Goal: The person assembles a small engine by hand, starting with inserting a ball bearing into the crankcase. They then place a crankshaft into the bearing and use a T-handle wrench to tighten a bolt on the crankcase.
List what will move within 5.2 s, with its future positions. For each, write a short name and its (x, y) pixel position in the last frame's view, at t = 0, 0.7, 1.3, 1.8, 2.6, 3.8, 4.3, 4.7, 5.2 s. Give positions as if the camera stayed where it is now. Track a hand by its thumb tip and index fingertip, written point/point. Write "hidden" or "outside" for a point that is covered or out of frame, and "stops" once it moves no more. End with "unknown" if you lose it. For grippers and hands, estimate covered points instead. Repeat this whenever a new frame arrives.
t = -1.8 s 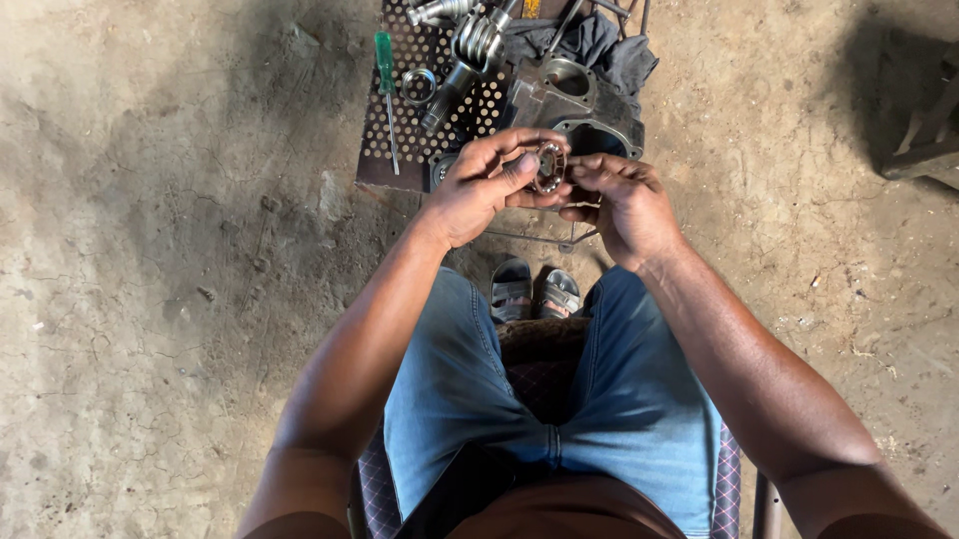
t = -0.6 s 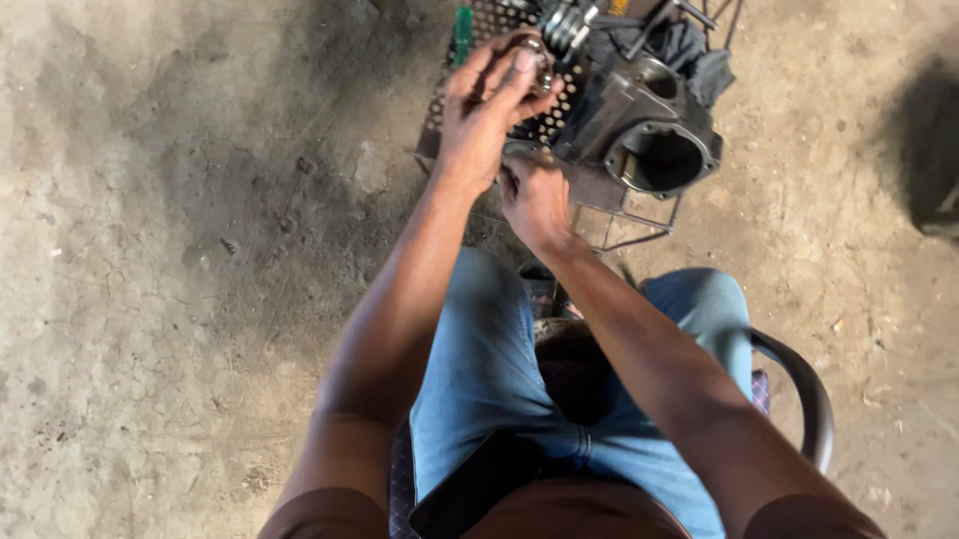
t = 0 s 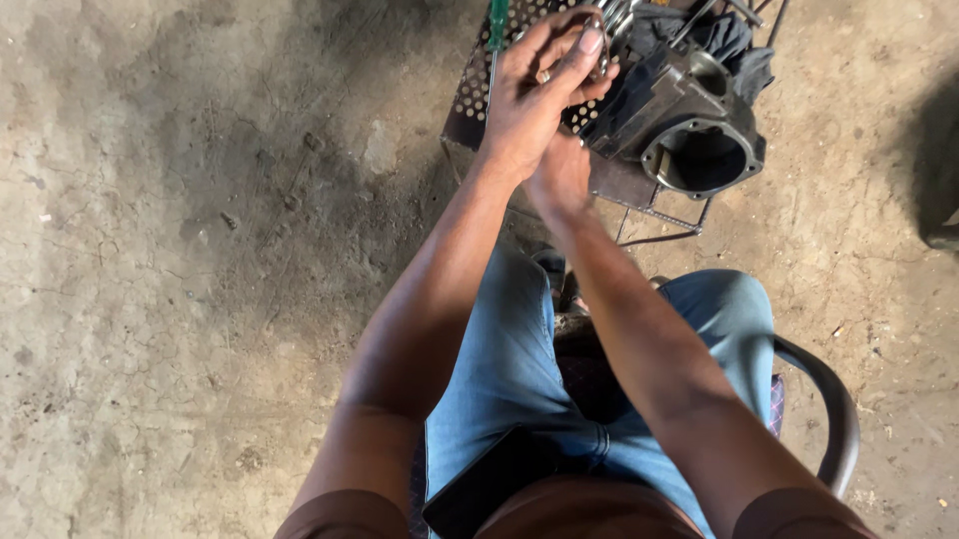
ring-shaped roller bearing cage: (595, 48) (609, 63) (671, 152) (680, 174) (676, 196) (676, 187) (682, 194) (684, 197) (705, 178)
left hand: (590, 43)/(597, 14) (598, 54)/(610, 28) (661, 138)/(688, 124) (683, 167)/(702, 147) (691, 202)/(706, 169) (687, 170)/(698, 162) (698, 183)/(709, 166) (700, 190)/(712, 172) (556, 79)/(549, 66)
right hand: (517, 141)/(529, 134) (640, 222)/(630, 220) (722, 188)/(715, 179) (697, 189)/(702, 181) (692, 194)/(693, 188) (688, 192)/(695, 183) (694, 191)/(705, 187) (699, 192)/(709, 186) (722, 187)/(727, 178)

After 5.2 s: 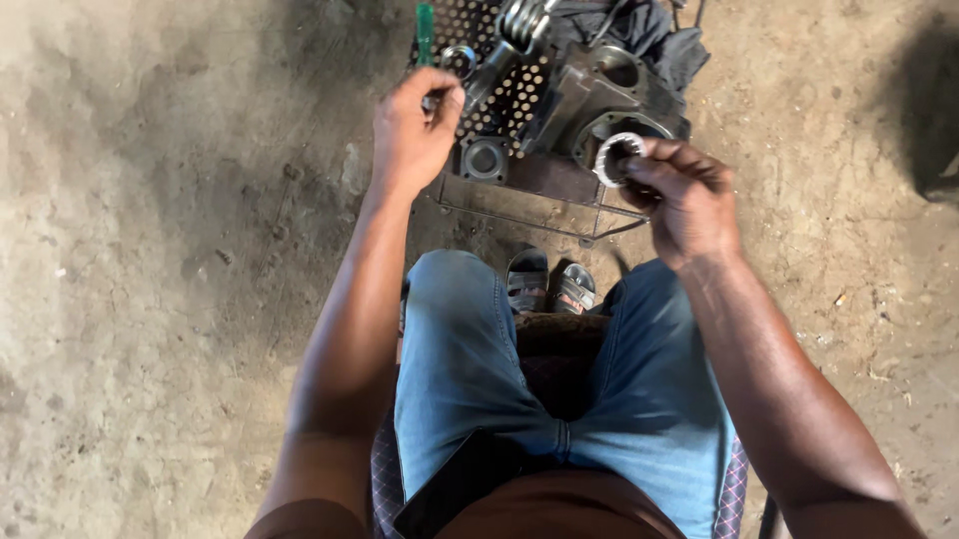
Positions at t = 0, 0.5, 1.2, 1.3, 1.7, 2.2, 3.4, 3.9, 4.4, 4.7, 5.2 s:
ring-shaped roller bearing cage: (620, 160) (636, 154) (636, 146) (635, 149) (640, 148) (685, 114) (709, 37) (707, 45) (693, 51) stops
square metal flange cover: (482, 159) (493, 154) (435, 146) (447, 147) (460, 131) (441, 133) stops
dark cast metal crankcase housing: (611, 109) (611, 109) (611, 109) (611, 109) (611, 109) (603, 103) (637, 94) (637, 102) (621, 107) stops
left hand: (466, 84)/(462, 73) (521, 174)/(463, 111) (448, 164)/(416, 109) (457, 170)/(415, 104) (478, 157)/(438, 108) (543, 164)/(520, 115) (486, 141)/(487, 133) (517, 137)/(531, 119) (516, 133)/(522, 128) (516, 131)/(526, 120) (523, 134)/(534, 88)
right hand: (638, 167)/(641, 157) (652, 159)/(656, 149) (654, 152)/(658, 140) (652, 154)/(658, 145) (658, 151)/(663, 147) (695, 123)/(692, 106) (733, 45)/(737, 34) (727, 51)/(745, 39) (718, 52)/(732, 42) (714, 55)/(717, 45) (712, 60)/(713, 45)

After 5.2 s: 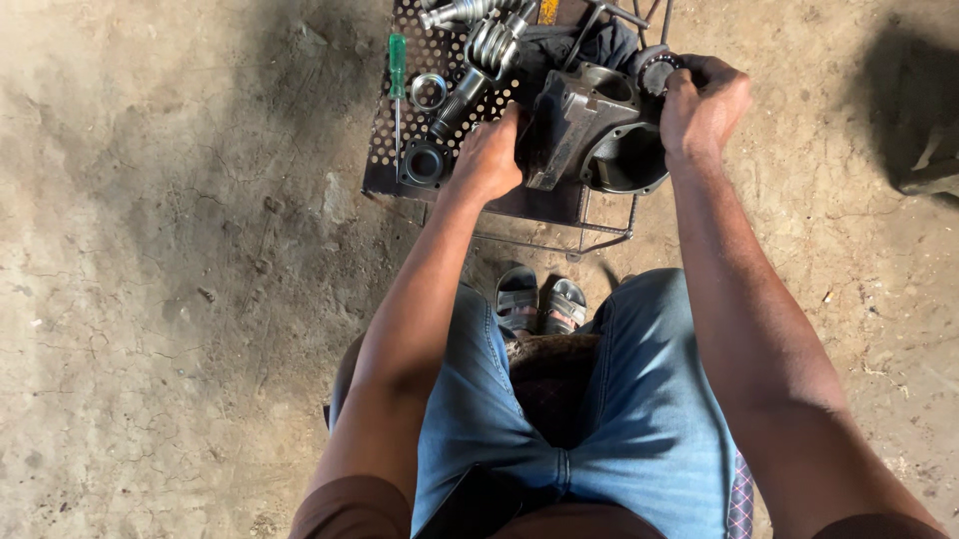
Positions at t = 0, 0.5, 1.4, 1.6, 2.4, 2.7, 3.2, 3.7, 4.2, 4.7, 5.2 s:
ring-shaped roller bearing cage: (661, 75) (660, 75) (659, 72) (658, 72) (657, 77) (662, 72) (589, 176) (581, 211) (574, 208) (572, 198) (553, 174)
dark cast metal crankcase housing: (596, 129) (594, 130) (595, 128) (594, 130) (594, 134) (600, 130) (625, 129) stops
left hand: (504, 157)/(512, 112) (512, 180)/(512, 148) (514, 177)/(510, 176) (499, 182)/(506, 175) (497, 195)/(502, 180) (499, 196)/(500, 182) (545, 176)/(543, 144) (601, 244)/(623, 196) (596, 238)/(587, 154) (585, 242)/(571, 160) (570, 212)/(554, 141)
right hand: (683, 78)/(682, 64) (683, 75)/(683, 58) (682, 77)/(679, 58) (682, 76)/(678, 58) (679, 79)/(680, 67) (682, 73)/(683, 66) (609, 183)/(601, 164) (599, 212)/(582, 201) (607, 197)/(580, 187) (580, 209)/(566, 206) (586, 209)/(581, 207)

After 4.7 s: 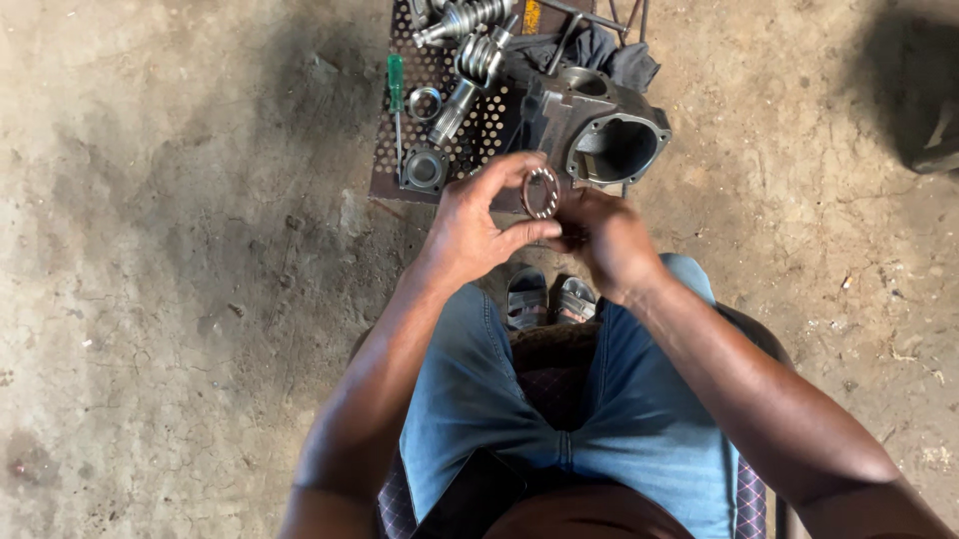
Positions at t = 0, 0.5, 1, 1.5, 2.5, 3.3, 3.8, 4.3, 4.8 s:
ring-shaped roller bearing cage: (539, 193) (518, 172) (547, 192) (546, 194) (552, 205) (542, 182) (542, 183) (539, 183) (553, 178)
left hand: (556, 234)/(535, 157) (539, 207)/(514, 141) (562, 226)/(549, 159) (564, 226)/(553, 160) (570, 236)/(559, 174) (556, 221)/(539, 145) (563, 218)/(532, 153) (560, 211)/(525, 148) (547, 206)/(540, 143)
right hand: (559, 205)/(546, 204) (565, 204)/(559, 203) (572, 187)/(579, 171) (565, 195)/(568, 182) (572, 191)/(575, 181) (580, 187)/(568, 163) (597, 174)/(554, 165) (606, 179)/(565, 151) (579, 184)/(573, 172)

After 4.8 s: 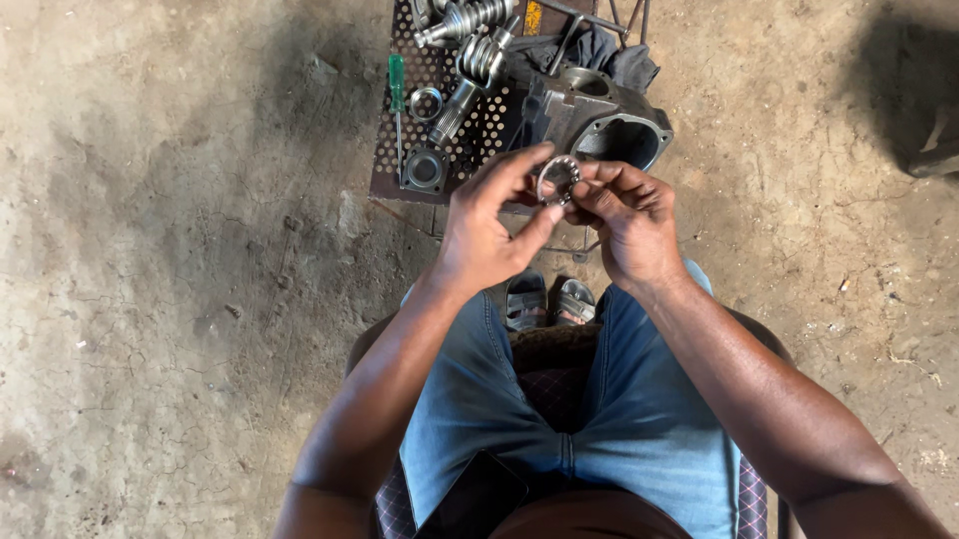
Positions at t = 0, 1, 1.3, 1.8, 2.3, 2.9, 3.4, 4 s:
ring-shaped roller bearing cage: (559, 180) (558, 192) (558, 192) (558, 200) (544, 213) (547, 206) (558, 197) (546, 202)
left hand: (553, 208)/(547, 145) (540, 197)/(551, 151) (541, 203)/(550, 148) (545, 199)/(555, 162) (545, 188)/(550, 168) (542, 187)/(547, 154) (539, 187)/(545, 159) (536, 186)/(540, 153)
right hand: (584, 187)/(579, 174) (576, 193)/(573, 174) (572, 196)/(570, 176) (569, 191)/(573, 191) (557, 207)/(561, 187) (561, 201)/(568, 185) (576, 186)/(577, 192) (559, 209)/(553, 188)

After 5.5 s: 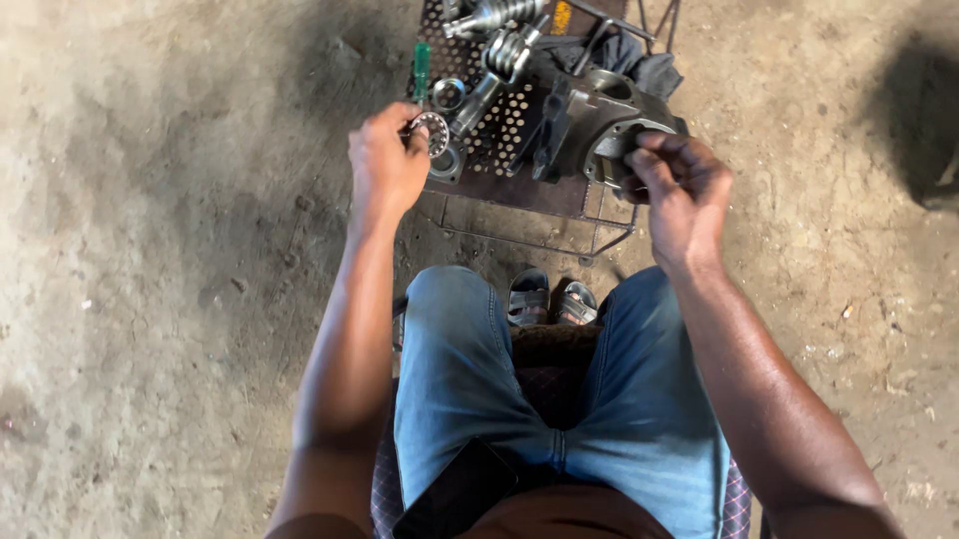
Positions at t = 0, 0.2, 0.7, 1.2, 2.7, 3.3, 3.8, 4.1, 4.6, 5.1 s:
ring-shaped roller bearing cage: (429, 135) (457, 157) (450, 169) (426, 163) hidden (445, 155) stops
dark cast metal crankcase housing: (611, 133) (601, 128) (586, 135) (577, 132) (617, 112) (649, 119) (649, 119) (649, 119) (649, 119) (625, 137)
steel worm gear shaft: (499, 13) (499, 13) (499, 13) (499, 13) (489, 19) (625, 95) (617, 191) (533, 209) (686, 187) (727, 133)
left hand: (422, 126)/(420, 110) (450, 153)/(452, 144) (437, 162)/(434, 159) (416, 160)/(406, 155) (446, 18)/(438, 27) (533, 104)/(536, 109) (629, 232)/(640, 123) (559, 206)/(554, 193) (606, 68)/(566, 52) (569, 126)/(557, 95)
right hand: (643, 155)/(642, 144) (644, 151)/(645, 141) (653, 149)/(654, 137) (641, 154)/(642, 142) (652, 156)/(650, 144) (746, 108)/(729, 87) (613, 171)/(631, 148) (593, 169)/(597, 164) (716, 137)/(712, 139) (766, 89)/(789, 66)

